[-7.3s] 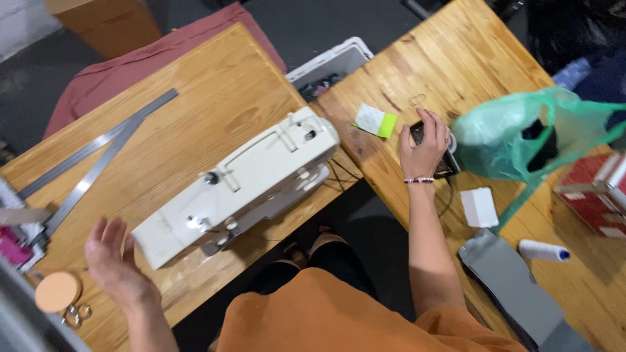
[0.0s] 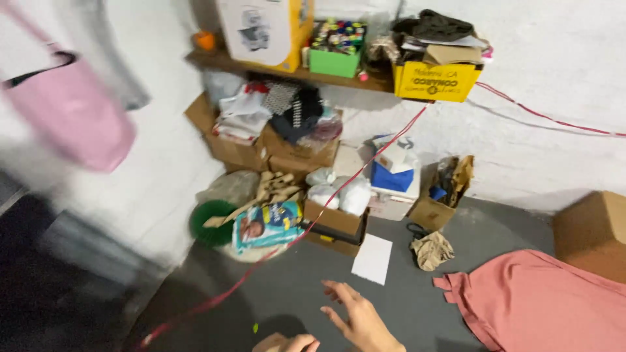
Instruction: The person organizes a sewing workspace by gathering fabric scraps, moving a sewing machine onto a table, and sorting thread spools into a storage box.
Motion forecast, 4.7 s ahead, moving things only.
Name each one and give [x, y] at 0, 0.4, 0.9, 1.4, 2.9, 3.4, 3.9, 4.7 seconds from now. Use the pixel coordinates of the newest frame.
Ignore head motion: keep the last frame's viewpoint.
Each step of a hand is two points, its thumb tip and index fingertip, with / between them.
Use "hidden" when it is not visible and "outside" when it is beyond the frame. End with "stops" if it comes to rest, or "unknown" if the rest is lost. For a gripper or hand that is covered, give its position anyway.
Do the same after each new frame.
dark gray thread spool with yellow core: hidden hidden [323, 22] [320, 39] [319, 49] [320, 51] [319, 55] [319, 57]
left hand: [312, 342]/[312, 341] [347, 185]/[346, 188] [334, 81]/[333, 84] [321, 49]/[318, 46] [324, 58]/[322, 43] [325, 60]/[325, 44] [323, 63]/[325, 52] [322, 69]/[324, 53]
right hand: [324, 307]/[322, 282] [351, 139]/[349, 137] [355, 59]/[354, 58] [346, 34]/[344, 31] [348, 63]/[348, 55] [353, 53]/[350, 53] [353, 59]/[349, 54] [351, 59]/[349, 54]

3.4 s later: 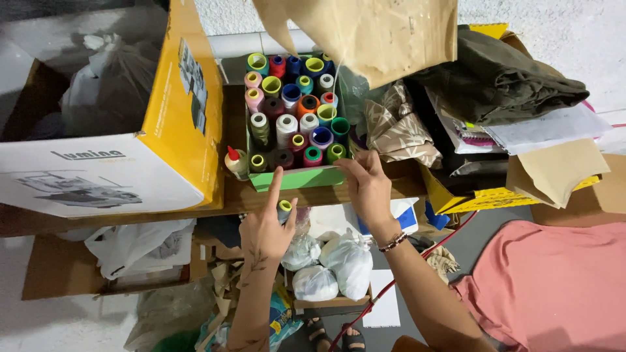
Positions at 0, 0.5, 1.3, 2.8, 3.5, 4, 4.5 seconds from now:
green cardboard box of thread spools: [295, 123] [295, 124] [294, 124] [295, 126] [299, 148] [298, 169] [294, 171]
dark gray thread spool with yellow core: [284, 210] [283, 210] [283, 211] [263, 213] [259, 242] [280, 296] [286, 289]
left hand: [292, 201]/[280, 169] [287, 204]/[283, 177] [290, 213]/[280, 177] [271, 203]/[250, 184] [274, 236]/[254, 210] [248, 254]/[250, 252] [260, 243]/[268, 255]
right hand: [344, 167]/[337, 166] [345, 177]/[336, 169] [342, 179]/[336, 170] [333, 186]/[347, 167] [355, 217]/[354, 200] [365, 243]/[358, 230] [367, 247]/[355, 232]

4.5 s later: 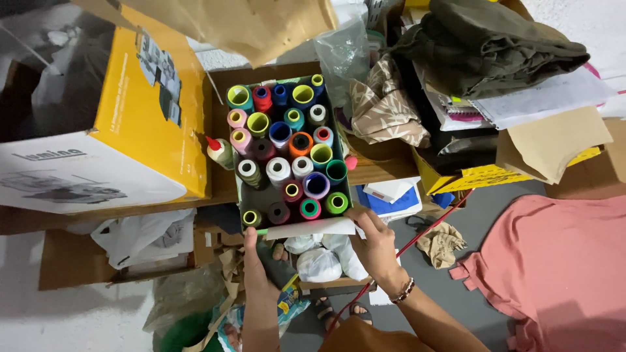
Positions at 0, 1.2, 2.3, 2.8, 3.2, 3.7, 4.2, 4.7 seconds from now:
olive thread spool with white core: [249, 172] [249, 172] [249, 172] [249, 172] [249, 172] [249, 172] [251, 196] [254, 229]
left hand: [253, 230]/[262, 241] [260, 240]/[276, 258] [256, 242]/[266, 228] [257, 239]/[264, 227] [256, 240]/[255, 232] [255, 242]/[276, 232] [254, 239]/[275, 243] [252, 237]/[270, 249]
right hand: [360, 230]/[347, 215] [361, 238]/[348, 223] [363, 216]/[353, 214] [310, 206]/[307, 189] [357, 179]/[354, 147] [311, 191]/[300, 172] [259, 219]/[253, 208] [290, 146]/[276, 143]

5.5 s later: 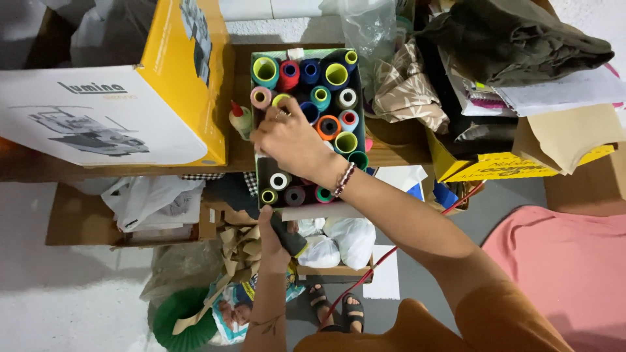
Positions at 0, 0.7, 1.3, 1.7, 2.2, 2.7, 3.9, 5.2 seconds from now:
pink thread spool with yellow core: [262, 125] [267, 118] [282, 131] [271, 145] [287, 139] stops
pale pink thread spool: [261, 98] [261, 98] [261, 98] [261, 98] [261, 98] [261, 98] [266, 111] [264, 108]
left hand: [268, 211]/[287, 209] [265, 203]/[280, 201] [264, 199]/[274, 199] [263, 200]/[274, 195] [269, 207]/[285, 221] [266, 208]/[283, 204] [266, 203]/[280, 201] [266, 198]/[282, 197]
right hand: [273, 143]/[267, 142] [268, 131]/[272, 111] [284, 135]/[275, 109] [265, 145]/[267, 135] [396, 86]/[380, 79] [308, 107]/[304, 92] [262, 119]/[266, 111] [289, 94]/[285, 88]

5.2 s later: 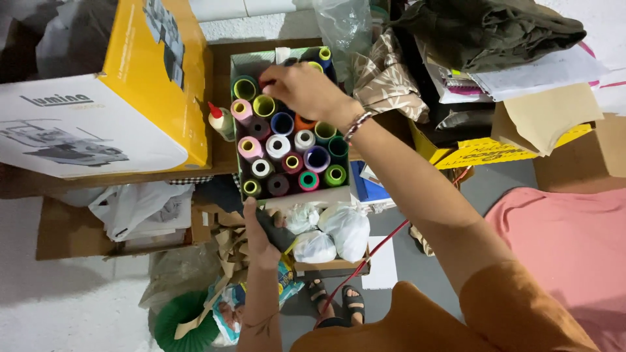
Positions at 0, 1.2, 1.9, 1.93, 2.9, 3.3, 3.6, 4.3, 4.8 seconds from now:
dark gray thread spool with yellow core: [277, 233] [257, 96] [229, 135] [228, 134] [229, 140] [232, 141] [227, 128] [251, 56] [201, 52]
olive green thread cone with wide yellow core: [264, 106] [272, 54] [266, 105] [266, 105] [257, 130] [266, 144] stops
teal thread cone with wide yellow core: [245, 89] [245, 89] [245, 89] [245, 89] [245, 89] [245, 89] [245, 89] [267, 59] [277, 18]
left hand: [254, 201]/[271, 199] [267, 108]/[256, 95] [249, 140]/[239, 122] [247, 139]/[238, 122] [246, 144]/[238, 136] [251, 145]/[244, 123] [242, 125]/[241, 106] [245, 81]/[244, 50] [230, 57]/[214, 46]
right hand: [267, 96]/[262, 89] [272, 55]/[279, 55] [279, 86]/[277, 88] [277, 88]/[275, 90] [256, 138]/[260, 133] [269, 158]/[282, 153] [282, 91]/[281, 97] [317, 57]/[309, 73] [279, 51]/[274, 23]

